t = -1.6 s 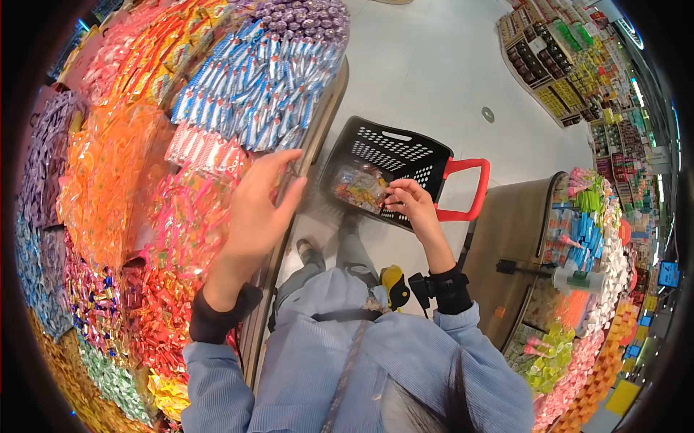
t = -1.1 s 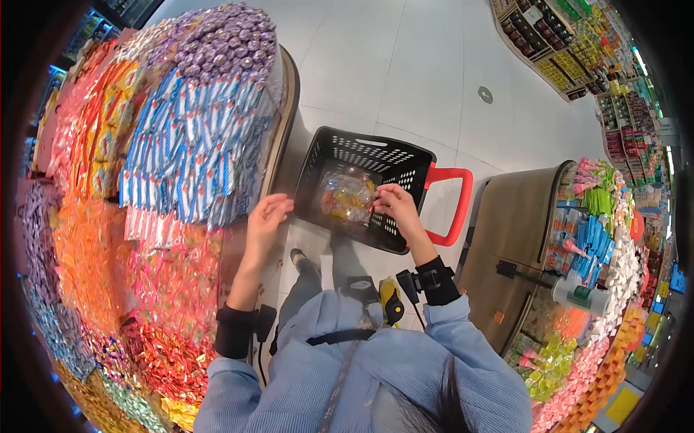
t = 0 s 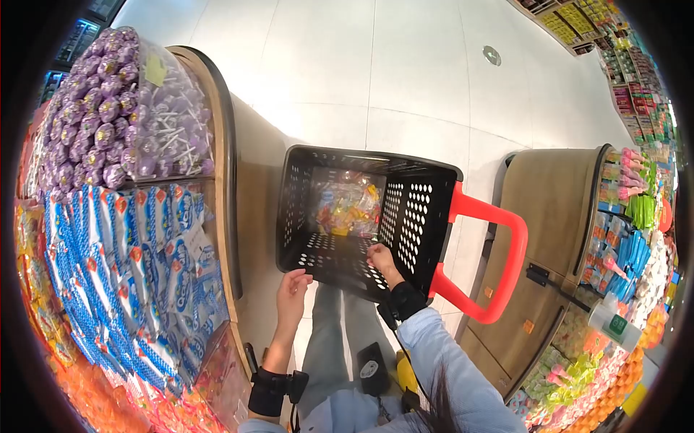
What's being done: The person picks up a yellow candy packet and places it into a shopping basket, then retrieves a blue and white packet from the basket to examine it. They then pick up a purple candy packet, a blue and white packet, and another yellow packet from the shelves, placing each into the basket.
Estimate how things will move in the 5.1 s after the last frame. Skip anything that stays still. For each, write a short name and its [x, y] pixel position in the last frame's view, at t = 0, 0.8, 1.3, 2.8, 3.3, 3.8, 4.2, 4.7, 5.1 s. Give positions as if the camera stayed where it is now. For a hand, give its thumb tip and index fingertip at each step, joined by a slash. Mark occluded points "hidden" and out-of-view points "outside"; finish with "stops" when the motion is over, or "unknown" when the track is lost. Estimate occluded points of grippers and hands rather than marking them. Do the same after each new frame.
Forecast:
small yellow candy packet: hidden hidden [340, 216] [334, 243] outside outside outside outside outside
left hand: [304, 279]/[304, 272] [300, 248]/[301, 243] [303, 217]/[304, 210] [306, 280]/[304, 267] outside outside outside outside outside
right hand: [368, 250]/[367, 250] [361, 234]/[360, 232] [347, 220]/[345, 210] [333, 248]/[336, 239] outside outside outside outside outside

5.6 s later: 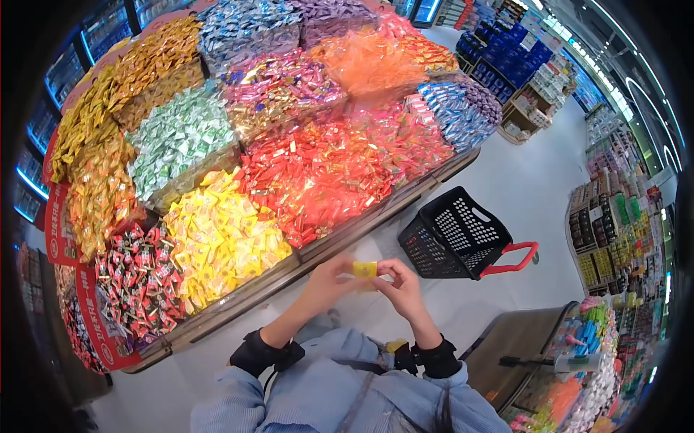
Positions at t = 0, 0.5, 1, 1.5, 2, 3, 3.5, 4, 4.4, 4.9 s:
small yellow candy packet: [365, 271] [311, 285] [248, 217] [232, 208] [229, 214] [221, 228] [216, 192] hidden hidden hidden
left hand: [363, 281]/[360, 266] [307, 292]/[306, 274] [198, 266]/[196, 255] [178, 230]/[176, 216] [214, 182]/[215, 175] [220, 231]/[225, 218] [217, 198]/[216, 185] [225, 196]/[225, 180] [321, 225]/[326, 212] [417, 259]/[419, 252]
right hand: [373, 279]/[377, 268] [319, 286]/[322, 283] [251, 222]/[255, 217] [239, 218]/[242, 208] [272, 234]/[273, 227] [224, 250]/[229, 240] [258, 251]/[257, 245] [295, 262]/[294, 257] [368, 290]/[366, 285] [458, 325]/[456, 320]

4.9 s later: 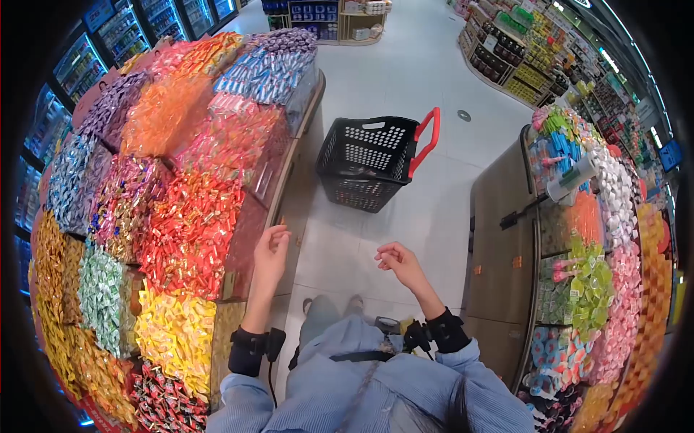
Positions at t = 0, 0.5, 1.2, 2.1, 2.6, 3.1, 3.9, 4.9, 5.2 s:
small yellow candy packet: hidden hidden hidden hidden hidden [368, 186] [365, 184] [361, 70] [369, 55]
left hand: [285, 236]/[283, 229] [294, 153]/[294, 149] [322, 106]/[322, 106] [346, 125]/[346, 127] [336, 136]/[336, 139] [337, 141]/[337, 141] [339, 145]/[340, 144] [356, 82]/[355, 81] [365, 69]/[363, 68]
right hand: [384, 255]/[381, 252] [375, 178]/[373, 177] [387, 122]/[385, 122] [368, 156]/[367, 157] [376, 174]/[377, 174] [377, 180]/[375, 176] [370, 187]/[369, 185] [362, 80]/[365, 77] [373, 65]/[374, 63]

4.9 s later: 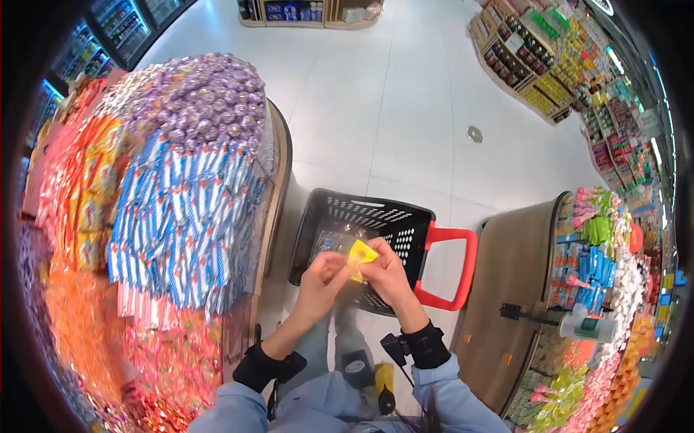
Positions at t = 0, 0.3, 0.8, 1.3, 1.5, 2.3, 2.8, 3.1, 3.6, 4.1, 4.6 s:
small yellow candy packet: [360, 258] [388, 369] outside outside outside outside outside outside hidden outside hidden
left hand: [347, 271]/[344, 259] [373, 356]/[368, 340] outside outside outside outside outside outside outside outside outside
right hand: [361, 266]/[366, 250] [393, 357]/[398, 339] outside outside outside outside outside outside outside outside outside

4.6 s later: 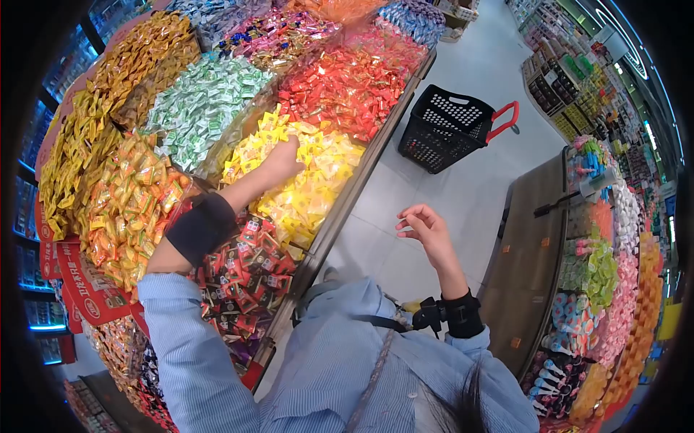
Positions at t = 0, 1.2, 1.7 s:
left hand: [303, 166]/[296, 145] [384, 162]/[384, 142] [449, 135]/[445, 125]
right hand: [410, 215]/[406, 216] [408, 213]/[403, 215] [456, 185]/[451, 186]

